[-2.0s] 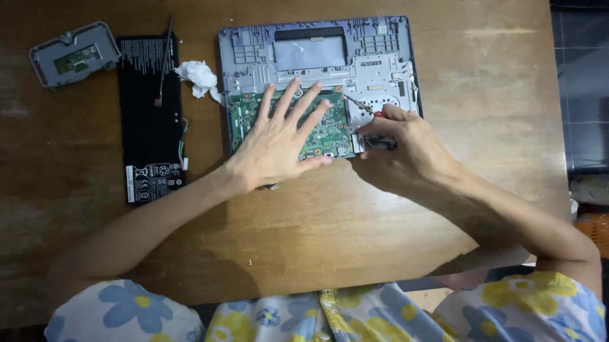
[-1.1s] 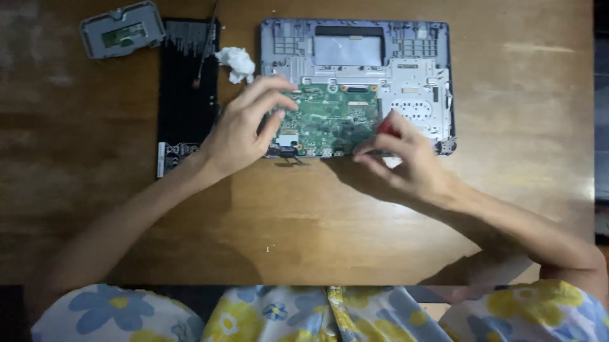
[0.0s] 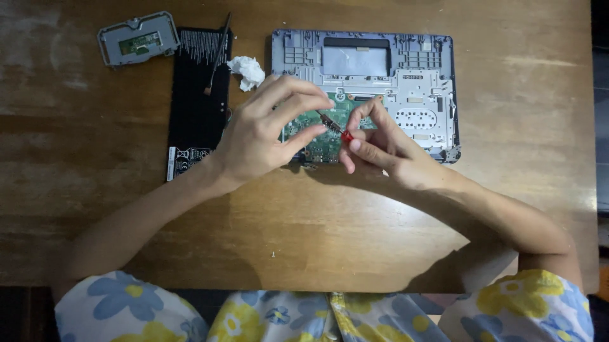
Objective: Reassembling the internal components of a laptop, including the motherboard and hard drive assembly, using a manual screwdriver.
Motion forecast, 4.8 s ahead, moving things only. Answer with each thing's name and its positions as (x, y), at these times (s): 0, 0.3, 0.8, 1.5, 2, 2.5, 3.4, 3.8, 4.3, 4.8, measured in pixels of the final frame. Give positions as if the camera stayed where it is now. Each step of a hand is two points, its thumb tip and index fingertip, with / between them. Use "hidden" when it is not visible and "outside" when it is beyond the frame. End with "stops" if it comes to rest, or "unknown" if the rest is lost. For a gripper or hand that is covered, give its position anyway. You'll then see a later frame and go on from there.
red-handled screwdriver: (346, 137) (347, 132) (346, 134) (343, 142) (346, 131) (358, 116) (371, 99) (373, 100) (366, 106) (341, 132)
left hand: (329, 128)/(327, 105) (329, 120)/(329, 109) (324, 119)/(327, 117) (330, 126)/(320, 136) (330, 118)/(331, 125) (336, 102)/(336, 104) (318, 88)/(317, 86) (319, 92)/(317, 89) (318, 114)/(316, 107) (302, 146)/(319, 92)
right hand: (351, 142)/(353, 133) (350, 135)/(351, 128) (350, 138)/(349, 131) (350, 149)/(342, 137) (353, 138)/(347, 124) (360, 127)/(356, 117) (376, 104)/(371, 98) (377, 105)/(372, 99) (368, 109)/(363, 103) (350, 139)/(342, 129)

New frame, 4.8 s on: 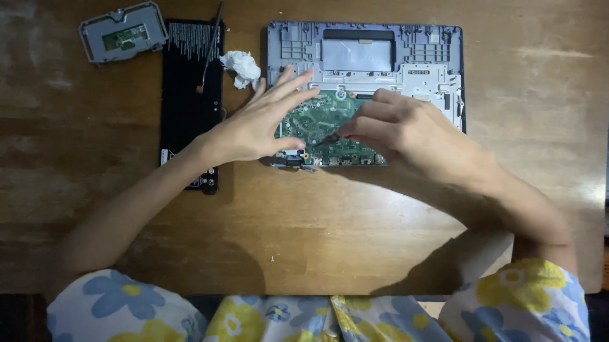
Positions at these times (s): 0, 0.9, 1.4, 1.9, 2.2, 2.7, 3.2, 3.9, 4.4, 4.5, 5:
red-handled screwdriver: (344, 135) (338, 135) (327, 135) (321, 133) (322, 131) (315, 137) hidden hidden hidden hidden hidden
left hand: (302, 146)/(320, 88) (303, 150)/(326, 89) (301, 149)/(326, 89) (305, 148)/(325, 89) (305, 148)/(325, 89) (302, 147)/(325, 90) (300, 144)/(325, 90) (291, 140)/(328, 91) (301, 145)/(328, 92) stops
right hand: (354, 142)/(346, 131) (344, 146)/(335, 147) (337, 145)/(329, 143) (337, 136)/(327, 132) (336, 134)/(321, 131) (331, 137)/(324, 135) (316, 133)/(330, 142) (318, 157)/(320, 149) (321, 152)/(310, 142) (311, 152)/(316, 142) (316, 153)/(327, 146)

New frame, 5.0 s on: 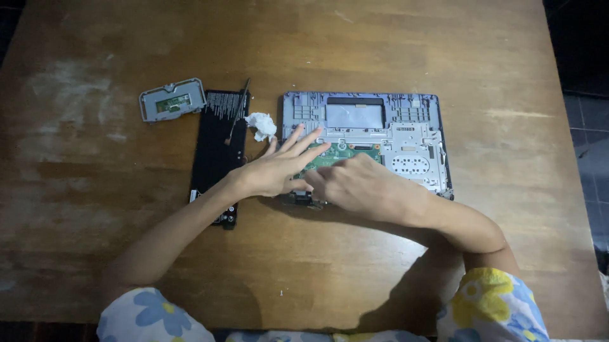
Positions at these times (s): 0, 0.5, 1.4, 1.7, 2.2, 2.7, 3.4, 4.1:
red-handled screwdriver: hidden hidden hidden hidden hidden (314, 192) (333, 180) (354, 168)
left hand: (312, 188)/(330, 143) (313, 187)/(331, 144) (311, 187)/(330, 147) (309, 189)/(329, 146) (311, 191)/(331, 146) (311, 192)/(331, 148) (308, 188)/(329, 146) (305, 188)/(308, 169)
right hand: (322, 193)/(331, 187) (319, 195)/(334, 192) (318, 191)/(314, 188) (321, 197)/(329, 187) (313, 199)/(325, 186) (313, 192)/(319, 183) (314, 195)/(329, 187) (356, 184)/(344, 190)

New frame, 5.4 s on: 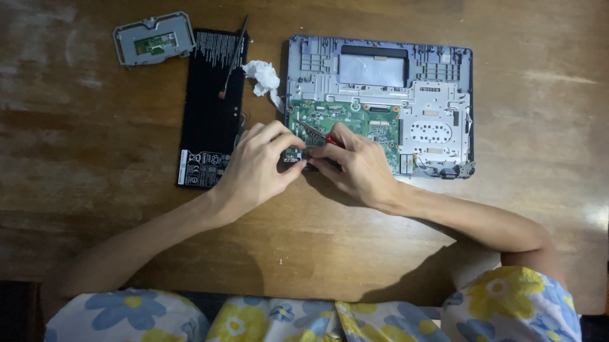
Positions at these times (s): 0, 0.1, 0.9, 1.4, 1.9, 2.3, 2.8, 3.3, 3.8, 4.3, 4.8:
red-handled screwdriver: (329, 140) (329, 140) (337, 131) (336, 132) (332, 134) (334, 134) (336, 130) (335, 130) (332, 131) (345, 125) (341, 131)
right hand: (316, 160)/(315, 156) (317, 164)/(315, 159) (317, 159)/(320, 147) (325, 152)/(326, 147) (324, 151)/(320, 148) (325, 156)/(323, 149) (325, 153)/(323, 146) (320, 160)/(323, 149) (320, 159)/(325, 151) (332, 153)/(328, 144) (339, 148)/(333, 134)

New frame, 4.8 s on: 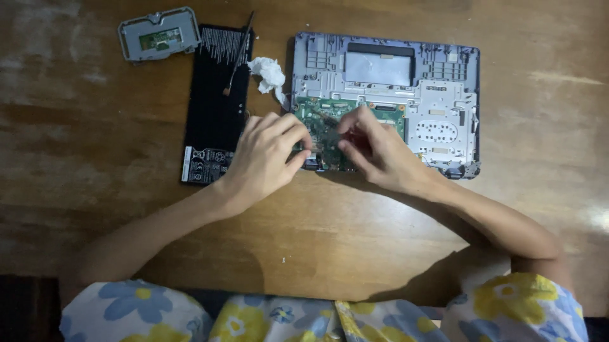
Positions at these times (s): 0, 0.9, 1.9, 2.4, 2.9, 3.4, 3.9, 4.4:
red-handled screwdriver: (346, 130) (384, 127) (407, 112) (407, 105) (426, 99) stops
left hand: (306, 153)/(305, 150) (358, 117)/(359, 110) (381, 70)/(373, 94) (369, 63)/(361, 66) (370, 89)/(357, 75) (368, 95)/(367, 83) (371, 97)/(367, 86) (377, 94)/(373, 83)
right hand: (344, 147)/(339, 133) (384, 131)/(391, 119) (410, 117)/(411, 106) (404, 114)/(397, 104) (423, 104)/(420, 95) (423, 106)/(419, 96) (424, 103)/(415, 100) (426, 104)/(421, 95)

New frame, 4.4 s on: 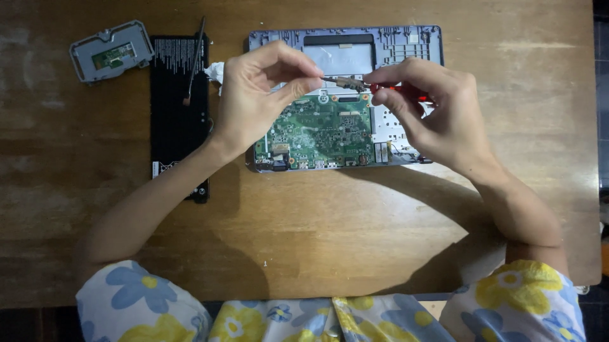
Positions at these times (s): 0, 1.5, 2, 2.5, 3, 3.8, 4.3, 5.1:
red-handled screwdriver: (376, 87) (374, 88) (402, 82) (405, 83) (398, 82) (390, 85) (389, 84) (382, 82)
left hand: (324, 86)/(317, 76) (265, 144)/(285, 96) (348, 154)/(353, 107) (352, 173)/(357, 118) stops
right hand: (374, 91)/(369, 82) (372, 92)/(376, 86) (394, 85)/(396, 84) (394, 85)/(398, 84) (390, 82)/(390, 86) (379, 84)/(391, 86) (376, 89)/(387, 71) (377, 85)/(393, 70)

